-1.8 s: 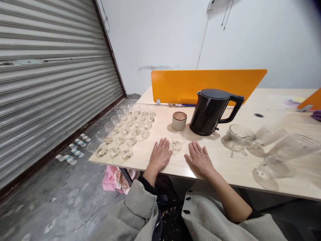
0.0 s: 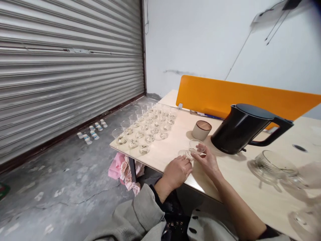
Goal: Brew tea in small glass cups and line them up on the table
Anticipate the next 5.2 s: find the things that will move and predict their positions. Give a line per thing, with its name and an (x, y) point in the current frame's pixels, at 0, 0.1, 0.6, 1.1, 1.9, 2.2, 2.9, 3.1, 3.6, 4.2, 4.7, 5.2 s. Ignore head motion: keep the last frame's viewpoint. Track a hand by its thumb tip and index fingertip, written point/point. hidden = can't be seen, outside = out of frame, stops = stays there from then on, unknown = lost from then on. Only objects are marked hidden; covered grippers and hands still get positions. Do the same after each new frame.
small clear cup: (193, 149) (189, 145) (165, 142) (161, 142) stops
small clear cup: (320, 225) (320, 225) (320, 225) (320, 225) (320, 225) (320, 225) (320, 225) (320, 225) (320, 225) outside outside (288, 186)
right hand: (192, 152)/(197, 145) (187, 149)/(191, 142) (166, 147)/(169, 141) (162, 146)/(164, 139) (162, 146)/(165, 139) (162, 146)/(165, 140) (169, 149)/(171, 139) (196, 163)/(197, 153) outside outside outside (296, 200)/(289, 197)

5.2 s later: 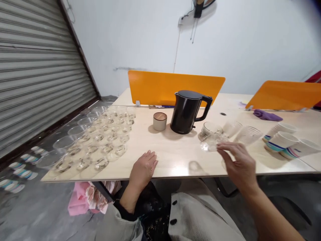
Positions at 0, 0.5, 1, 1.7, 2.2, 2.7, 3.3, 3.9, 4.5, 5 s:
small clear cup: (213, 142) (159, 138) stops
beige ceramic tea canister: (160, 123) (160, 123) (160, 123) (159, 122) (165, 112) (165, 157) (162, 155) (166, 156) stops
round wooden lid: (160, 116) (160, 116) (160, 116) (159, 115) (168, 106) (167, 151) (163, 150) (187, 142) (189, 151) (189, 151)
long golden spoon: (211, 133) (211, 133) (211, 133) (211, 133) (211, 133) (211, 133) (211, 133) (211, 133) (211, 133) (200, 139)
left hand: (156, 161)/(158, 157) (156, 160)/(158, 156) (156, 160)/(158, 156) (156, 160)/(158, 156) (156, 160)/(159, 155) (163, 168)/(156, 146) (169, 164)/(160, 142) (171, 167)/(160, 145) stops
right hand: (219, 149)/(216, 149) (161, 140)/(159, 145) (167, 128)/(165, 122) (154, 120)/(159, 111) (161, 110)/(168, 96) (162, 158)/(165, 139) (157, 155)/(161, 138) (181, 143)/(184, 135) (209, 136)/(222, 130) unknown

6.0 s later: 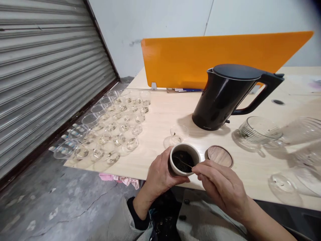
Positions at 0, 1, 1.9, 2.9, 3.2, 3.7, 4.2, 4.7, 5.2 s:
round wooden lid: (219, 157) (219, 157) (219, 157) (219, 157) (219, 157) (219, 157) (219, 157) (216, 156) (193, 160)
long golden spoon: (193, 168) (214, 128) (204, 129) (268, 131) outside (285, 136) (267, 137) (265, 140) (265, 140)
right hand: (202, 174)/(191, 169) (233, 127)/(226, 126) (225, 128)/(216, 127) (310, 134)/(299, 136) outside (293, 137)/(282, 132) (272, 139)/(267, 131) (212, 162)/(216, 145) (187, 172)/(187, 144)

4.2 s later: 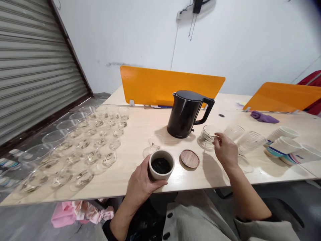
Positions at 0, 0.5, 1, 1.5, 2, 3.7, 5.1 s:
beige ceramic tea canister: (161, 167) (163, 168) (160, 167) (158, 169) (170, 149) (153, 126) (153, 126)
round wooden lid: (190, 159) (187, 158) (168, 161) (159, 165) (179, 142) (153, 120) (153, 120)
black electric kettle: (185, 114) (185, 114) (185, 114) (185, 114) (185, 114) (186, 114) (203, 148)
left hand: (165, 179)/(152, 155) (167, 183)/(153, 155) (169, 183)/(155, 155) (166, 178)/(155, 155) (168, 184)/(158, 159) (166, 179)/(159, 163) (196, 176)/(184, 150)
right hand: (216, 138)/(214, 134) (184, 162)/(185, 149) (164, 171)/(162, 148) (154, 174)/(150, 152) (170, 150)/(168, 127) (207, 99)/(211, 99) (240, 136)/(245, 149)

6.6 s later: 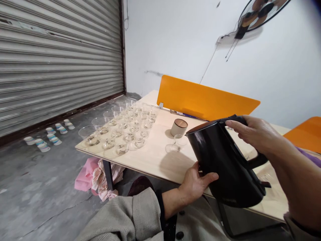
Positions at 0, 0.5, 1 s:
right hand: (226, 121)/(236, 130) (222, 120)/(232, 128) (220, 120)/(230, 128)

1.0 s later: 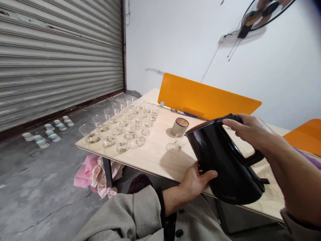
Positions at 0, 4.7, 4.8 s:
small clear cup: (180, 141) hidden (177, 147)
black electric kettle: (223, 161) (216, 125) (216, 125)
right hand: (222, 119)/(233, 128) (192, 146)/(189, 143) (190, 148)/(188, 143)

